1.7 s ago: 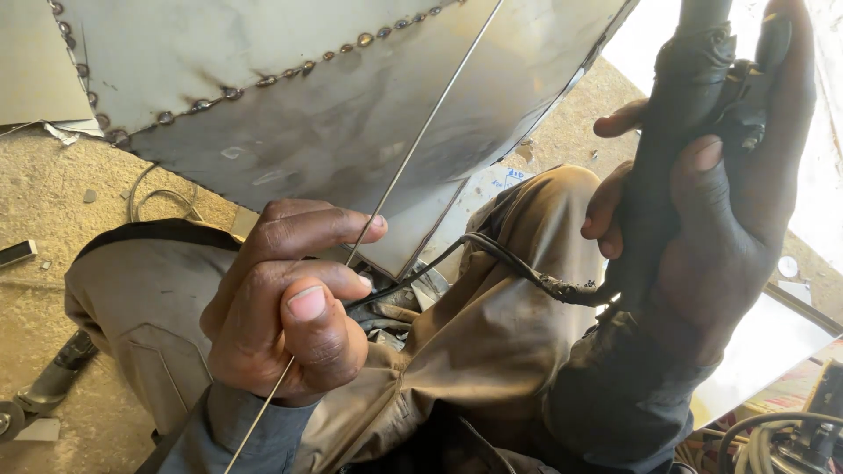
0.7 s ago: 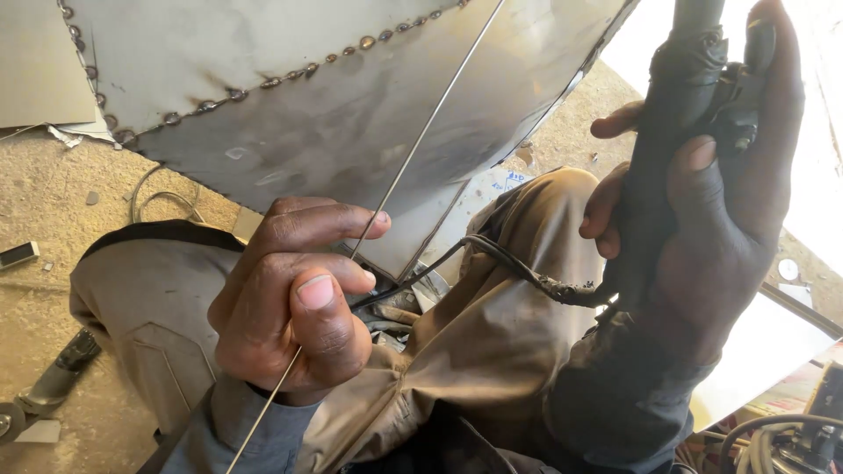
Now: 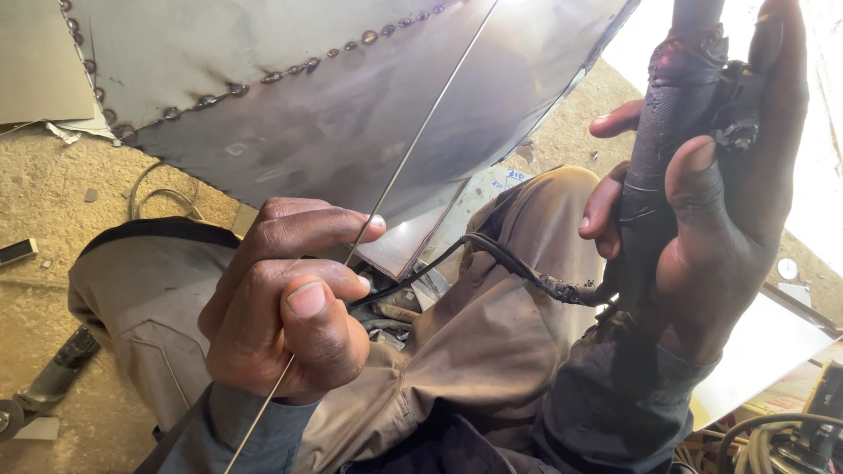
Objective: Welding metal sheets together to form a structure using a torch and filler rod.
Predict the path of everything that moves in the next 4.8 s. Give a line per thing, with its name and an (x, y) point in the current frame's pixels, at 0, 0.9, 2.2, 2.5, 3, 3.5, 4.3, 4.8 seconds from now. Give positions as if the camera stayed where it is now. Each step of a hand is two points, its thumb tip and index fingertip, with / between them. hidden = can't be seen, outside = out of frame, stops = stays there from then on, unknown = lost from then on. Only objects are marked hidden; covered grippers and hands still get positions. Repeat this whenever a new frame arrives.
thin metal filler rod: (360, 236) (352, 239) (335, 248) (330, 250) (327, 252) (323, 254) (317, 258) (310, 262)
black taped welding torch: (660, 158) (653, 158) (641, 162) (638, 163) (635, 165) (631, 166) (624, 167) (622, 168)
left hand: (296, 286)/(346, 289) (280, 297)/(334, 301) (259, 314)/(312, 312) (256, 316)/(308, 314) (251, 320)/(305, 322) (244, 318)/(300, 320) (237, 324)/(293, 330) (227, 332)/(278, 335)
right hand: (695, 137)/(785, 13) (686, 138)/(781, 7) (670, 146)/(769, 7) (671, 154)/(759, 10) (665, 148)/(759, 13) (660, 148)/(753, 13) (652, 154)/(747, 12) (648, 156)/(742, 17)

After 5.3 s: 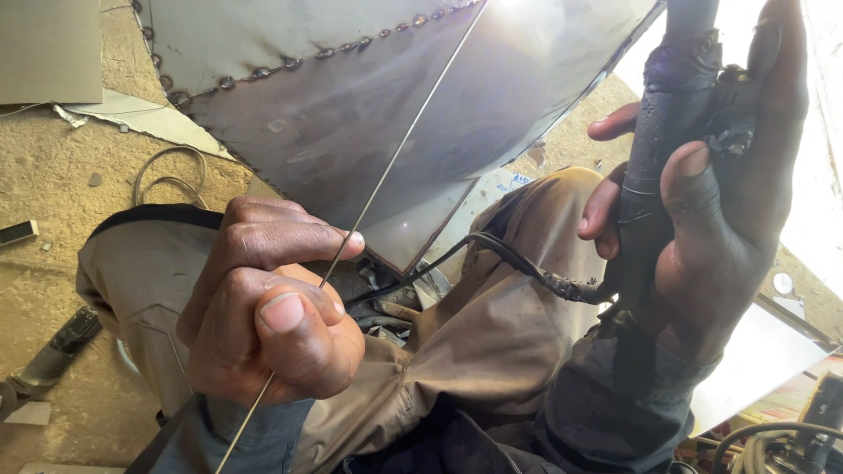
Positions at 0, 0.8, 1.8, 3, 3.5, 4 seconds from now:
thin metal filler rod: (349, 237) (345, 239) (338, 241) (322, 258) (321, 258) (314, 258)
black taped welding torch: (655, 161) (650, 162) (643, 163) (626, 164) (621, 164) (617, 164)
left hand: (278, 296)/(313, 309) (266, 301)/(314, 309) (264, 303)/(305, 308) (266, 338)/(310, 316) (267, 332)/(315, 310) (269, 322)/(315, 302)
right hand: (687, 144)/(787, 13) (678, 150)/(762, 24) (672, 150)/(761, 21) (659, 154)/(748, 20) (650, 155)/(742, 20) (641, 159)/(739, 21)

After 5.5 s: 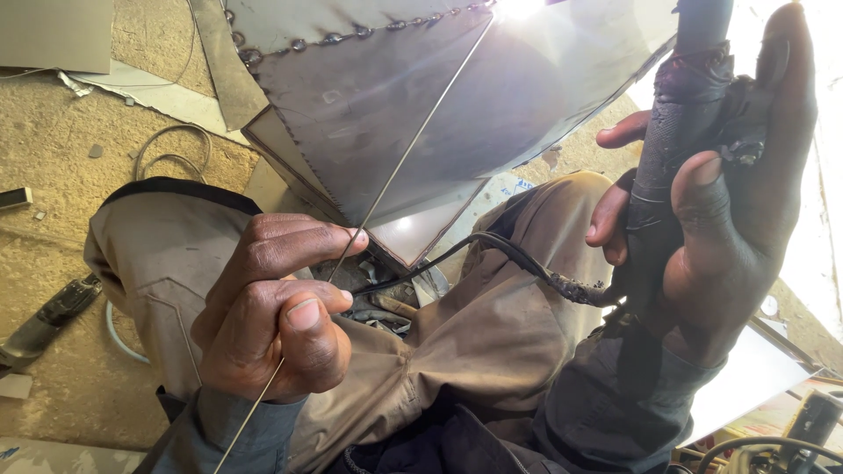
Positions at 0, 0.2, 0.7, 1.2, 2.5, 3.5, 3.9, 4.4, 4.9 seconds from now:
thin metal filler rod: (352, 244) (349, 245) (347, 245) (344, 246) (336, 251) (326, 255) (323, 255) (320, 256) (314, 258)
black taped welding torch: (663, 166) (661, 166) (656, 165) (653, 165) (647, 167) (638, 169) (635, 170) stops
left hand: (296, 306)/(327, 301) (290, 307)/(324, 302) (290, 307)/(323, 303) (287, 306)/(321, 301) (279, 317)/(314, 309) (264, 327)/(304, 313) (261, 328)/(303, 314) (259, 327)/(299, 317) (249, 330)/(296, 322)
right hand: (701, 158)/(793, 24) (696, 155)/(787, 25) (697, 160)/(783, 28) (688, 166)/(783, 27) (683, 158)/(770, 25) (673, 162)/(759, 30) (664, 164)/(760, 26) (666, 163)/(757, 24) (663, 162)/(756, 21)

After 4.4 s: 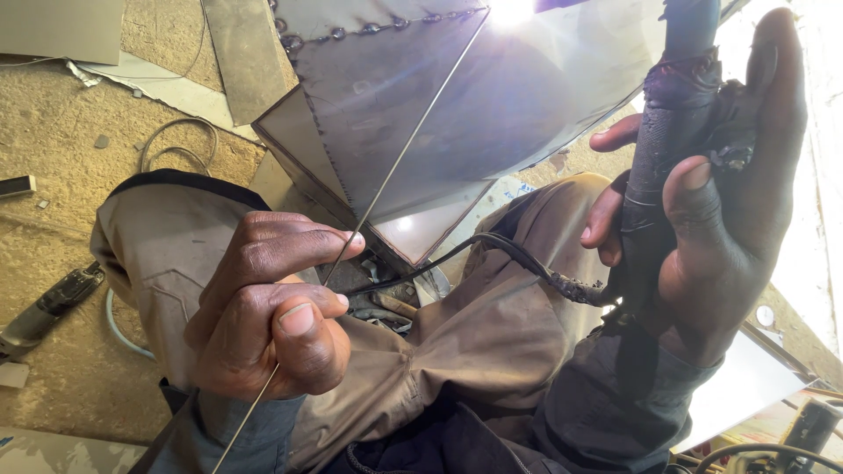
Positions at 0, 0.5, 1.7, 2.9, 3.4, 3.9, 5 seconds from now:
thin metal filler rod: (349, 242) (344, 243) (340, 246) (332, 250) (330, 255) (324, 259) (312, 266)
black taped welding torch: (656, 167) (653, 167) (647, 168) (638, 168) (634, 169) (631, 169) (623, 172)
left hand: (294, 306)/(324, 303) (284, 309)/(321, 307) (283, 310)/(317, 305) (267, 317)/(310, 313) (264, 319)/(305, 318) (265, 326)/(302, 321) (247, 327)/(286, 327)
right hand: (695, 159)/(782, 30) (692, 158)/(780, 28) (682, 161)/(771, 30) (675, 161)/(761, 26) (670, 159)/(753, 26) (667, 160)/(750, 25) (650, 168)/(740, 22)

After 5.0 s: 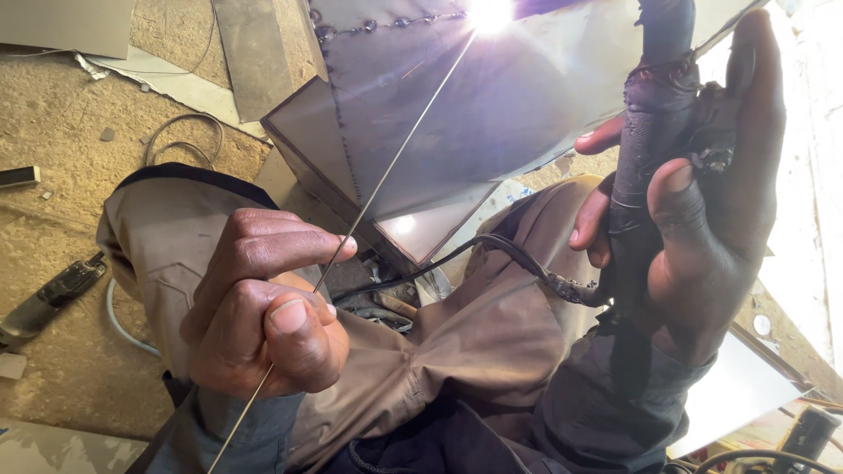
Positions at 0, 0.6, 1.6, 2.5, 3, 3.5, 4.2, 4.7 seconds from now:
thin metal filler rod: (339, 252) (334, 253) (328, 256) (323, 259) (319, 260) (317, 260) (310, 259) (309, 258)
black taped welding torch: (641, 169) (634, 169) (628, 168) (623, 169) (618, 169) stops
left hand: (280, 306)/(309, 312) (274, 305)/(304, 311) (271, 304)/(296, 308) (264, 301)/(293, 313) (264, 301)/(288, 310) (262, 304)/(287, 313) (245, 319)/(282, 322) (248, 318)/(272, 317)
right hand: (673, 163)/(756, 27) (668, 161)/(748, 18) (663, 160)/(743, 27) (652, 164)/(738, 27) (640, 167)/(731, 28) (639, 163)/(731, 23) (646, 164)/(716, 31) (639, 167)/(724, 28)

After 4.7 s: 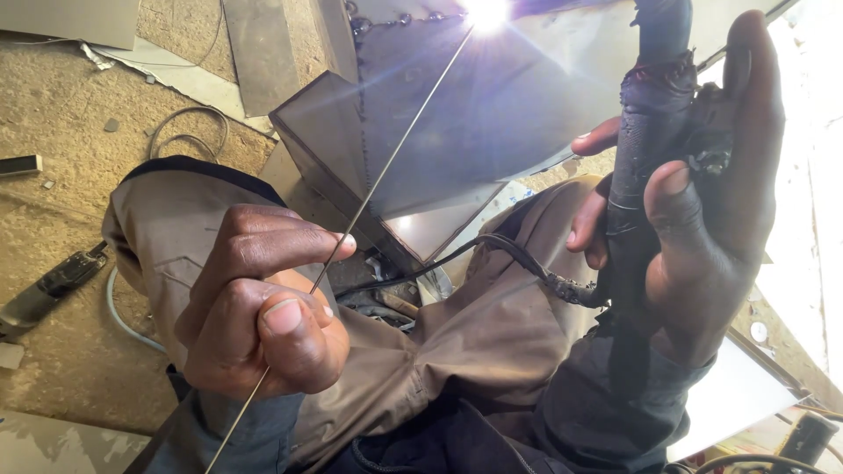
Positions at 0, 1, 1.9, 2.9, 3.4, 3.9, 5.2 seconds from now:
thin metal filler rod: (336, 250) (329, 250) (322, 255) (309, 259) (305, 259) (301, 261) (292, 266)
black taped welding torch: (637, 169) (631, 169) (627, 169) (619, 172) (614, 171) (610, 171) (604, 173)
left hand: (279, 307)/(296, 308) (272, 307)/(295, 310) (262, 314)/(293, 319) (247, 321)/(274, 314) (240, 323)/(269, 316) (237, 321)/(270, 310) (228, 326)/(262, 318)
right hand: (672, 166)/(753, 32) (664, 168)/(747, 29) (656, 165)/(743, 29) (647, 167)/(731, 32) (640, 166)/(732, 26) (632, 168)/(721, 27) (625, 172)/(714, 24)

